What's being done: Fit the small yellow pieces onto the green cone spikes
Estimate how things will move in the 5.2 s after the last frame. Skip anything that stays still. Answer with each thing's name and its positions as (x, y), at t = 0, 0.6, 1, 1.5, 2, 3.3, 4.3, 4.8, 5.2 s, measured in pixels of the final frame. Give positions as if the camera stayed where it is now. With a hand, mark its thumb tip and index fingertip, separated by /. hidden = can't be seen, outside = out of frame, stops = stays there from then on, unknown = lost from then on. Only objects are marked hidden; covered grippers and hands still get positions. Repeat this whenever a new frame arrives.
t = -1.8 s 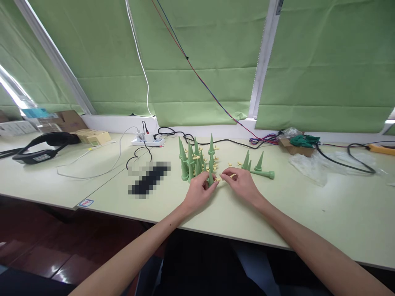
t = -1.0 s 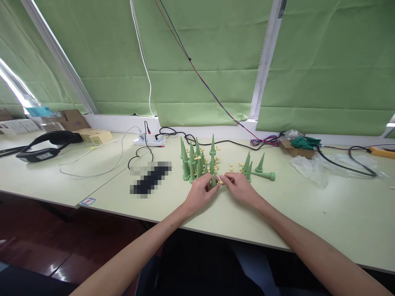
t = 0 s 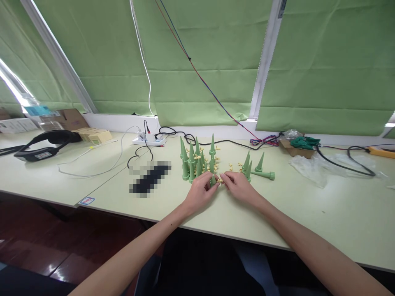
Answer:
left hand: (219, 182)/(219, 183) (219, 183)/(219, 184) (218, 182)/(218, 182) (219, 183)/(219, 183) (218, 184)/(219, 185) (218, 182)/(218, 183) (215, 181)/(214, 174) (212, 179)/(212, 173) (213, 178)/(209, 172)
right hand: (221, 174)/(227, 186) (220, 175)/(230, 188) (220, 177)/(222, 183) (221, 175)/(225, 185) (221, 176)/(228, 186) (222, 178)/(224, 183) (243, 159)/(241, 165) (247, 159)/(249, 162) (247, 161)/(249, 161)

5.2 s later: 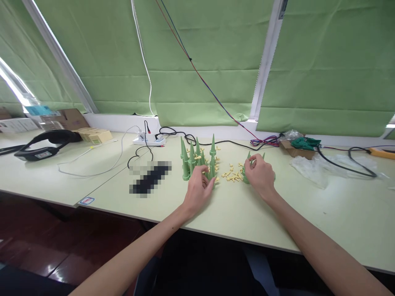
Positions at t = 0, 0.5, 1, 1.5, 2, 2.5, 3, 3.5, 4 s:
green cone spike: (246, 169) (246, 168) (223, 184) (221, 181) (221, 181) (219, 183) (217, 182) stops
small yellow valve piece: hidden hidden hidden hidden hidden (233, 173) (225, 175) stops
left hand: (214, 178)/(210, 172) (220, 185)/(219, 189) (226, 191)/(222, 190) (224, 188)/(215, 194) (223, 188)/(215, 194) (223, 187)/(218, 193) (222, 185)/(221, 185) (222, 185)/(218, 186) (221, 184)/(218, 185)
right hand: (248, 161)/(250, 162) (250, 157)/(249, 162) (227, 175)/(226, 180) (236, 171)/(235, 173) (234, 178)/(234, 179) (235, 174)/(235, 174) (224, 176)/(226, 176) stops

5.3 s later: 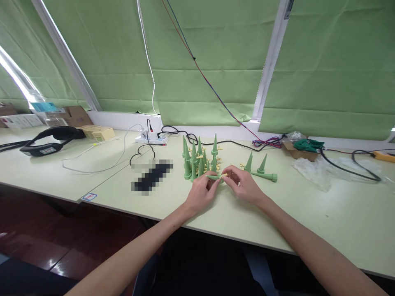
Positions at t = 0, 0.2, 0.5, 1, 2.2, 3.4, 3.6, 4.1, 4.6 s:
green cone spike: (214, 177) (214, 176) (218, 179) (226, 176) (223, 178) (227, 175) (224, 184) stops
left hand: (220, 181)/(220, 181) (218, 180)/(217, 181) (220, 183)/(223, 177) (221, 186)/(226, 175) (217, 179)/(213, 192) (218, 179)/(220, 182) (220, 180)/(217, 192) (221, 184)/(226, 179) (217, 178)/(213, 193)
right hand: (224, 177)/(224, 177) (224, 178)/(223, 177) (226, 175)/(228, 181) (231, 167)/(237, 180) (229, 170)/(236, 183) (231, 167)/(237, 181) (227, 172)/(232, 184) (226, 172)/(235, 187) (225, 174)/(233, 186)

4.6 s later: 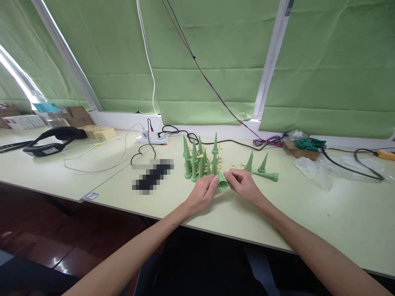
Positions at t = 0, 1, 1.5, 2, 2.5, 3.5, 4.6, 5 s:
left hand: (217, 177)/(213, 192) (219, 179)/(216, 190) (218, 178)/(212, 191) (218, 178)/(214, 192) (217, 177)/(214, 194) (218, 178)/(216, 189) (222, 182)/(220, 181) (220, 181)/(217, 176)
right hand: (225, 173)/(234, 185) (223, 174)/(232, 187) (222, 178)/(232, 189) (221, 183)/(231, 193) (218, 188)/(225, 196) (219, 191)/(227, 193) (237, 170)/(234, 170) (230, 178)/(228, 175)

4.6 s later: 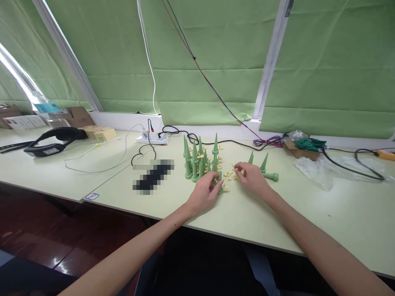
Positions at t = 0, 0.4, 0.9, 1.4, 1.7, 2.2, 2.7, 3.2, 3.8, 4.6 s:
left hand: (222, 182)/(220, 181) (221, 181)/(218, 176) (218, 178)/(216, 181) (219, 180)/(216, 182) (222, 183)/(221, 183) (219, 180)/(219, 181) (225, 187)/(217, 190) (222, 181)/(217, 185) (221, 180)/(220, 180) (223, 185)/(223, 183)
right hand: (237, 170)/(234, 170) (230, 178)/(229, 175) (231, 178)/(229, 180) (230, 170)/(228, 173) (226, 175)/(224, 178) (226, 176)/(223, 178) (230, 171)/(228, 173) (231, 170)/(229, 174) (226, 175)/(224, 179) (226, 172)/(236, 187)

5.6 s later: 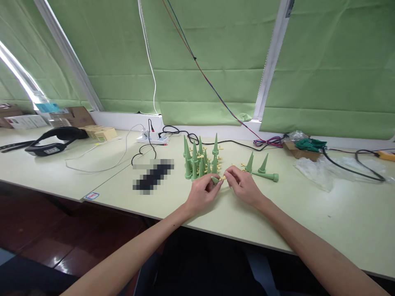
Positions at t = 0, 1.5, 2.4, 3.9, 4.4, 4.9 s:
green cone spike: (215, 180) (218, 183) (220, 188) (227, 193) (229, 197) (228, 192)
left hand: (222, 183)/(220, 181) (223, 186)/(222, 185) (222, 188)/(225, 187) (219, 192)/(225, 192) (222, 195)/(224, 197) (225, 194)/(229, 190)
right hand: (227, 174)/(228, 181) (225, 176)/(234, 187) (225, 177)/(236, 187) (222, 179)/(236, 194) (225, 185)/(238, 191) (225, 181)/(238, 187)

